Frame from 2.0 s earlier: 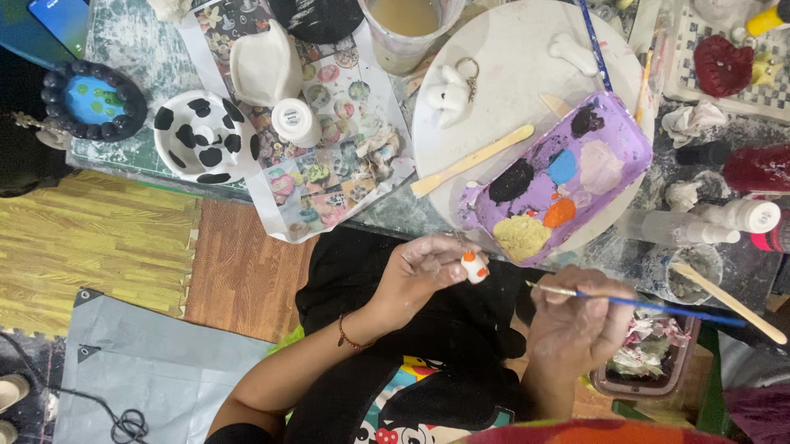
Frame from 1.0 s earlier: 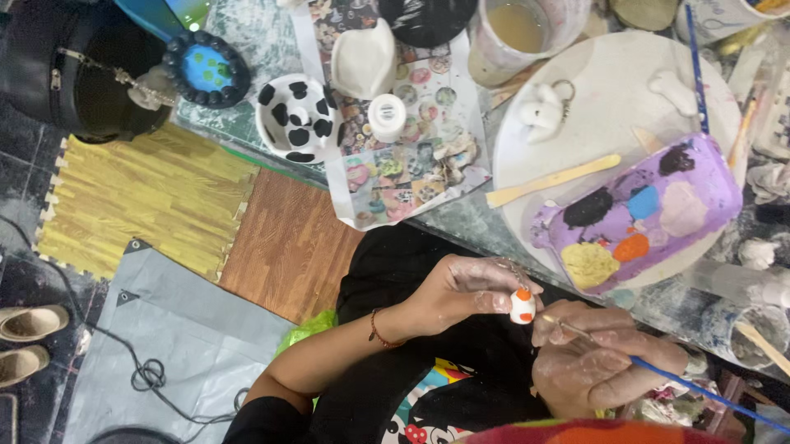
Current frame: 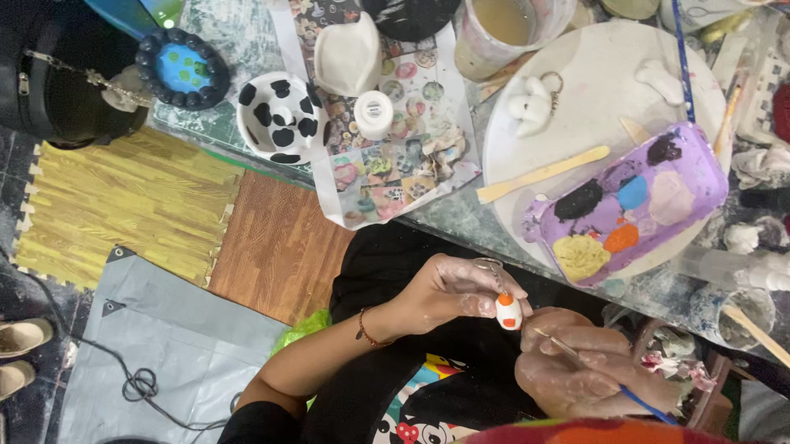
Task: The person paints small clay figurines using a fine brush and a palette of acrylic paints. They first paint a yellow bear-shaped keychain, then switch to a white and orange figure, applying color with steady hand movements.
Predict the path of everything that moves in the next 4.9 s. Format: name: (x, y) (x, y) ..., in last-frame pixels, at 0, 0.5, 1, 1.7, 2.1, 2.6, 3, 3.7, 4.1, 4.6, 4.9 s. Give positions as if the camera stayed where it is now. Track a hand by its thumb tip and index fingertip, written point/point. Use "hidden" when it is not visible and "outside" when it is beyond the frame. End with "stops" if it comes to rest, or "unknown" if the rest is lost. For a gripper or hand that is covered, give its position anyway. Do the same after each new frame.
white and orange clay figurine keychain: (509, 312) (514, 327) (513, 328) (514, 328) (514, 328) (514, 326) (516, 326) (518, 326) (520, 325) (517, 303) (515, 288)
fine blue paintbrush: (617, 385) (583, 395) (584, 395) (584, 396) (584, 396) (584, 395) (589, 395) (594, 395) (613, 394) (684, 348) (740, 300)
left hand: (491, 310)/(506, 300) (496, 326)/(507, 315) (496, 327)/(509, 316) (496, 328)/(510, 316) (496, 328)/(510, 316) (496, 326)/(509, 315) (498, 327)/(513, 315) (500, 325)/(514, 315) (503, 321)/(521, 315) (500, 303)/(517, 295) (500, 290)/(515, 280)
right hand: (581, 375)/(589, 349) (561, 374)/(557, 359) (581, 400)/(577, 366) (565, 382)/(573, 360) (559, 383)/(582, 369) (565, 376)/(584, 355) (562, 386)/(588, 365) (572, 387)/(594, 367) (608, 385)/(620, 366) (670, 329)/(683, 336) (673, 271)/(674, 275)

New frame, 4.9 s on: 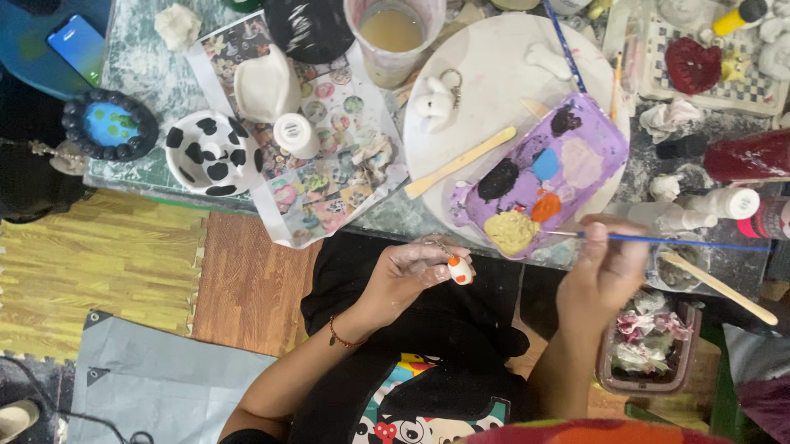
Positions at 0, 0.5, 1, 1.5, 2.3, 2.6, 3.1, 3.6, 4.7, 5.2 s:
white and orange clay figurine keychain: (459, 269) (464, 272) (462, 219) (775, 152) outside outside outside outside outside outside
fine blue paintbrush: (657, 241) (625, 211) (649, 249) outside outside outside outside outside outside outside
left hand: (445, 274)/(459, 262) (450, 277)/(464, 263) (444, 224)/(455, 204) (714, 143)/(783, 115) outside outside outside outside outside (783, 162)/outside
right hand: (597, 226)/(599, 229) (554, 207)/(568, 212) (583, 219)/(593, 221) outside outside outside outside outside outside outside

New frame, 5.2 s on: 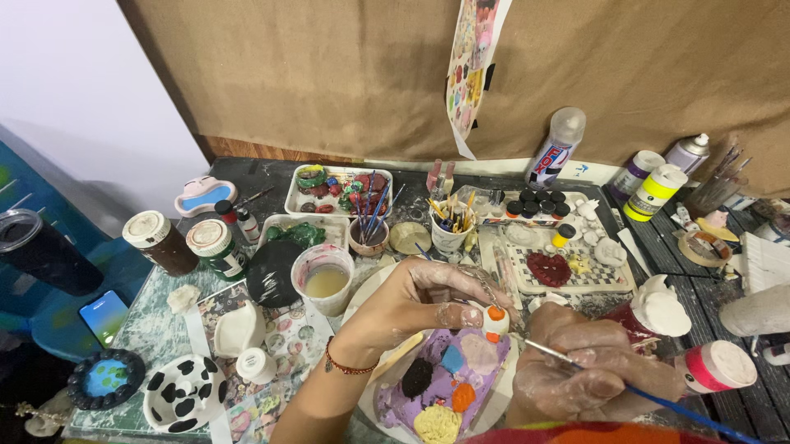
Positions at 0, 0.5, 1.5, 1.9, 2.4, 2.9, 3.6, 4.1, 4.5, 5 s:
white and orange clay figurine keychain: (495, 323) (497, 301) (497, 285) (495, 282) (498, 282) (497, 280) (495, 278) (490, 272) stops
fine blue paintbrush: (632, 388) (643, 374) (541, 368) (544, 363) (546, 361) (541, 356) (539, 359) (543, 357) (534, 355) (534, 355)
left hand: (473, 319)/(487, 306) (473, 305)/(489, 275) (485, 309)/(481, 275) (483, 304)/(482, 275) (486, 305)/(484, 276) (486, 305)/(480, 275) (486, 300)/(485, 277) (478, 292)/(476, 269) (479, 292)/(479, 274) (483, 294)/(481, 274)
right hand: (606, 374)/(648, 341) (617, 359)/(623, 352) (548, 376)/(556, 352) (558, 367)/(542, 344) (556, 356)/(545, 320) (546, 353)/(544, 332) (545, 361)/(542, 342) (538, 365)/(556, 351) (536, 361)/(536, 348) (528, 353)/(522, 347)

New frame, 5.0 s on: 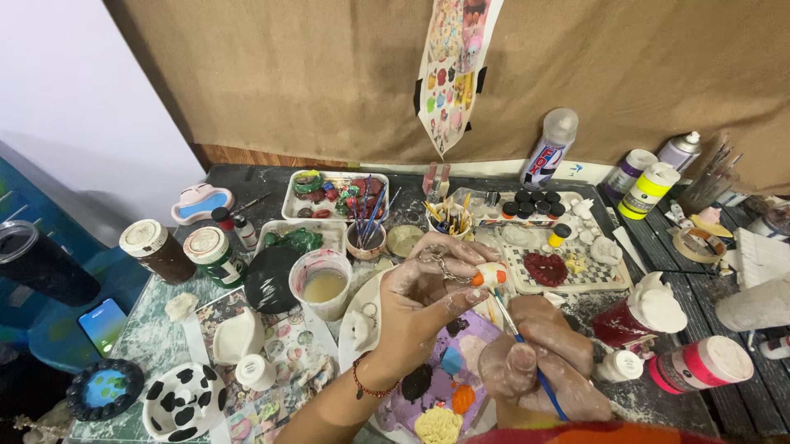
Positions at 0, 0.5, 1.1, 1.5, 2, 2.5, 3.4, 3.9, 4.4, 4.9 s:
white and orange clay figurine keychain: (489, 275) (487, 276) (470, 264) (471, 282) (431, 311) (367, 379) (375, 376) (358, 368) (358, 336) (445, 316)
fine blue paintbrush: (530, 358) (534, 361) (610, 365) (620, 320) (638, 371) (512, 337) (498, 336) (450, 261) (392, 205) (398, 224)
left hand: (478, 297)/(475, 277) (476, 296)/(474, 275) (454, 269)/(464, 241) (452, 283)/(462, 263) (415, 317)/(425, 291) (357, 386)/(366, 365) (363, 380)/(371, 362) (347, 374)/(354, 354) (345, 341)/(354, 325) (430, 324)/(440, 308)
right hand: (523, 357)/(518, 349) (540, 371)/(546, 359) (595, 348)/(616, 336) (594, 313)/(589, 300) (569, 342)/(572, 337) (491, 355)/(497, 331) (490, 332)/(476, 335) (449, 255)/(450, 257) (377, 221)/(390, 216) (483, 320)/(478, 305)

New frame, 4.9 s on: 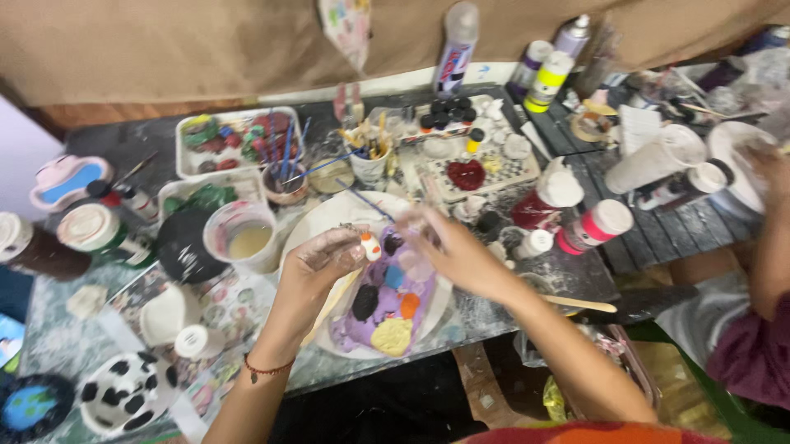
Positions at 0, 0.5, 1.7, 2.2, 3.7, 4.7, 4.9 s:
white and orange clay figurine keychain: (370, 245) (386, 287) (316, 361) (295, 359) (445, 294) (495, 289) (497, 288)
left hand: (357, 258)/(364, 240) (373, 295)/(379, 276) (306, 377)/(304, 352) (283, 381)/(279, 357) (432, 300)/(437, 282) (485, 294)/(489, 276) (487, 292)/(491, 276)
right hand: (408, 239)/(400, 225) (502, 338)/(492, 327) (351, 381)/(347, 343) (301, 388)/(293, 339) (486, 295)/(486, 294) (569, 303)/(626, 282) (567, 302)/(644, 289)

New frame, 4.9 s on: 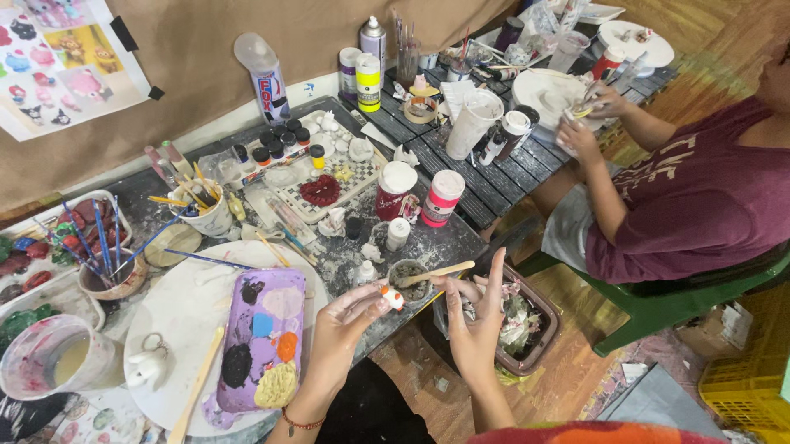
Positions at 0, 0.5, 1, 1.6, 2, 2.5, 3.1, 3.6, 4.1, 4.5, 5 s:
white and orange clay figurine keychain: (391, 297) (394, 293) (384, 293) (351, 295) (355, 299) (388, 324) (404, 326) (400, 320) (391, 315) stops
wooden craft stick: (437, 273) (437, 273) (437, 273) (437, 273) (436, 274) (432, 281) (417, 291) (427, 286) (434, 280) stops
left hand: (382, 306)/(383, 287) (384, 301)/(386, 282) (376, 302)/(375, 287) (343, 308)/(341, 295) (347, 313)/(345, 298) (379, 335)/(378, 320) (396, 333)/(399, 316) (391, 327)/(392, 313) (382, 321)/(385, 308) stops
right hand: (449, 288)/(503, 251) (443, 287)/(451, 257) (445, 284)/(444, 266) (436, 297)/(445, 297) (440, 278)/(443, 263) (427, 281)/(429, 277) (409, 289)/(413, 284) (432, 281)/(428, 275) (439, 276)/(436, 272) (440, 276)/(438, 272) (448, 275)/(446, 272)

